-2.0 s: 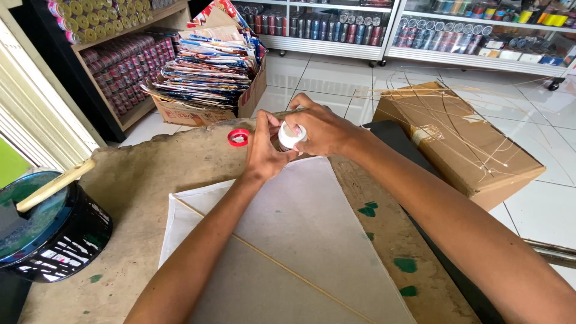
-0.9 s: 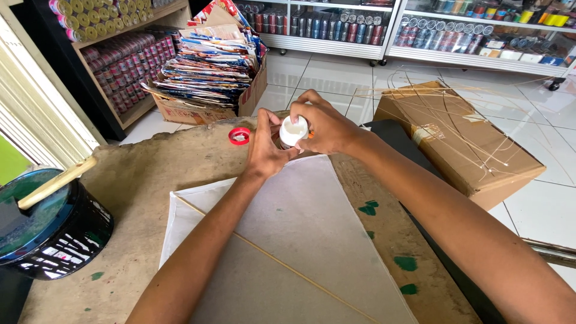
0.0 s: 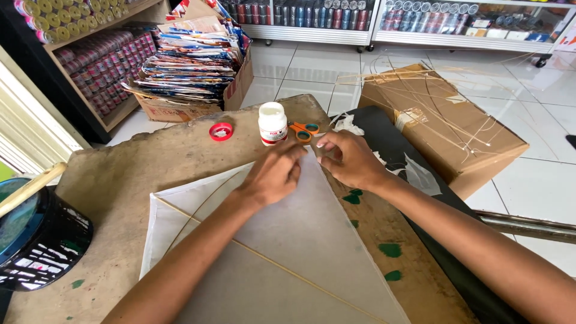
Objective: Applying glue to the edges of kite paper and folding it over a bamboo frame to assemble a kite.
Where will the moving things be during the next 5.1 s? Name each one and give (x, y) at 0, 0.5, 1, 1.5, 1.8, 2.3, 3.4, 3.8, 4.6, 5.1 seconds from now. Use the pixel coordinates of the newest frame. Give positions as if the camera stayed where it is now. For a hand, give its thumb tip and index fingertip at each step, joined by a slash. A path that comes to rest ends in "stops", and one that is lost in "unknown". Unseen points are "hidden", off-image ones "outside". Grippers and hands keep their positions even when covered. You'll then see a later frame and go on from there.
left hand: (298, 164)/(304, 161) (294, 169)/(304, 149) (295, 173)/(304, 151) (290, 174)/(299, 151) (291, 176)/(300, 153) (288, 175)/(299, 151) (286, 170)/(297, 145) (287, 170)/(298, 148) stops
right hand: (323, 159)/(320, 146) (317, 162)/(312, 147) (321, 155)/(314, 139) (325, 154)/(313, 139) (312, 165)/(307, 146) (311, 167)/(307, 150) (310, 168)/(307, 154) (314, 167)/(308, 156) (342, 199)/(324, 188) (328, 170)/(310, 153)

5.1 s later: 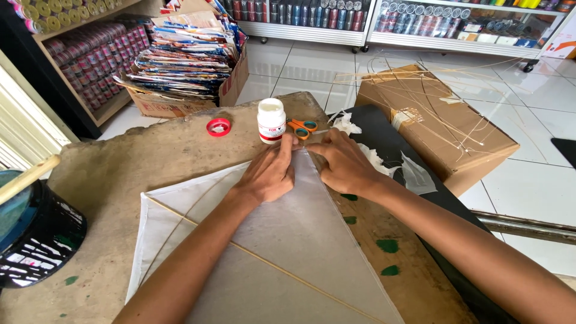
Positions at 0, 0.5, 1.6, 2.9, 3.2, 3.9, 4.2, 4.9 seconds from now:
left hand: (285, 167)/(295, 147) (283, 165)/(294, 146) (288, 167)/(305, 159) (287, 166)/(303, 156) (278, 152)/(276, 141) (272, 139)/(254, 103) (273, 142)/(257, 108) (274, 143)/(260, 111)
right hand: (326, 168)/(308, 151) (320, 167)/(304, 152) (352, 197)/(326, 182) (354, 191)/(330, 181) (311, 149)/(305, 132) (270, 133)/(270, 115) (271, 139)/(273, 125) (273, 140)/(278, 128)

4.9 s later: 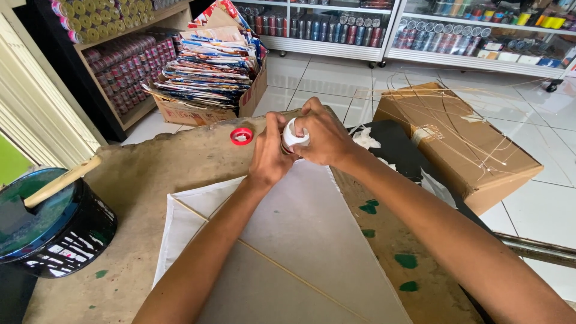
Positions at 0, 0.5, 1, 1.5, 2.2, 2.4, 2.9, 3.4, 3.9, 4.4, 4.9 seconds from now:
left hand: (297, 154)/(285, 123) (297, 153)/(283, 122) (314, 170)/(325, 163) (320, 192)/(334, 188) (317, 194)/(335, 191) (317, 194)/(334, 195) (317, 194)/(333, 196) (317, 194)/(333, 196) (318, 192)/(333, 197) (317, 194)/(333, 196) (315, 193)/(335, 188)
right hand: (295, 151)/(301, 140) (303, 149)/(304, 124) (362, 203)/(356, 189) (353, 217)/(347, 192) (348, 221)/(343, 196) (347, 221)/(344, 199) (361, 239)/(355, 224) (367, 223)/(353, 204) (364, 223)/(345, 206) (385, 248)/(362, 235) (384, 222)/(367, 201)

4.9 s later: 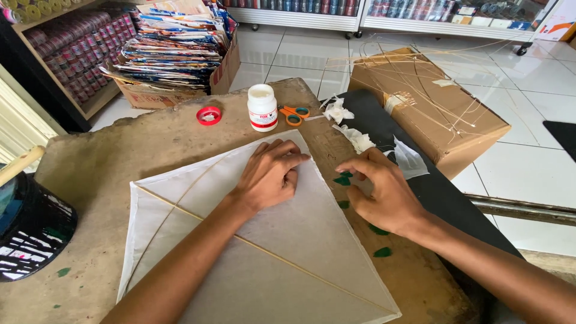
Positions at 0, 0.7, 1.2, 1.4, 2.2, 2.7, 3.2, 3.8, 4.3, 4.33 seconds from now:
left hand: (287, 168)/(307, 162) (266, 128)/(251, 108) (264, 124)/(238, 85) (265, 125)/(239, 90) (265, 127)/(241, 94) (267, 120)/(246, 91) (299, 191)/(320, 187) (294, 194)/(320, 188) stops
right hand: (356, 192)/(339, 172) (290, 128)/(289, 102) (258, 118)/(257, 100) (260, 122)/(260, 107) (261, 121)/(261, 99) (319, 145)/(302, 138) (355, 210)/(333, 193) (350, 214)/(328, 194) (362, 229)/(344, 224) (363, 230)/(346, 227)

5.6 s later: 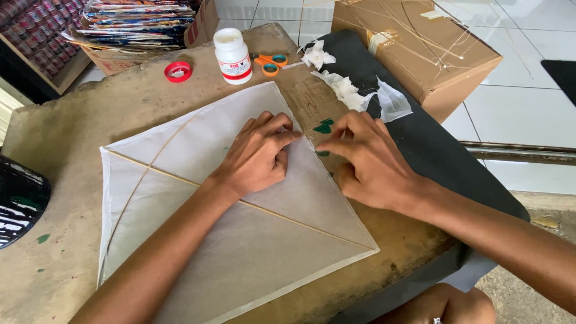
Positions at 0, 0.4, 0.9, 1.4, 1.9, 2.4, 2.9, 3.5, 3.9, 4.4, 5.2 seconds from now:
left hand: (273, 148)/(300, 141) (275, 148)/(299, 141) (273, 148)/(299, 141) (275, 148)/(300, 141) (275, 145)/(298, 139) (271, 98)/(269, 87) (244, 71)/(225, 48) (241, 74)/(223, 48) stops
right hand: (351, 164)/(322, 153) (346, 164)/(306, 138) (349, 172)/(311, 152) (358, 175)/(314, 155) (359, 163)/(326, 132) (329, 124)/(313, 102) (234, 63)/(228, 42) (230, 73)/(229, 52) (228, 73)/(228, 53) (261, 78)/(249, 36) (256, 64)/(240, 36)

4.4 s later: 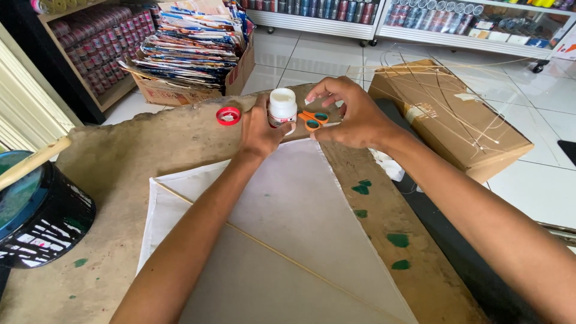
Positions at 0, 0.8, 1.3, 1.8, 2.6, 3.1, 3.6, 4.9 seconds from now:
left hand: (292, 126)/(274, 98) (291, 128)/(274, 100) (294, 138)/(292, 117) (343, 230)/(353, 222) (335, 239)/(355, 228) (331, 240)/(355, 228) (329, 238)/(354, 227) (346, 254)/(370, 247)
right hand: (315, 138)/(310, 101) (305, 121)/(294, 96) (333, 166)/(328, 147) (385, 250)/(376, 238) (379, 257)/(372, 237) (380, 257)/(369, 238) (392, 271)/(373, 256) (427, 277)/(392, 285)

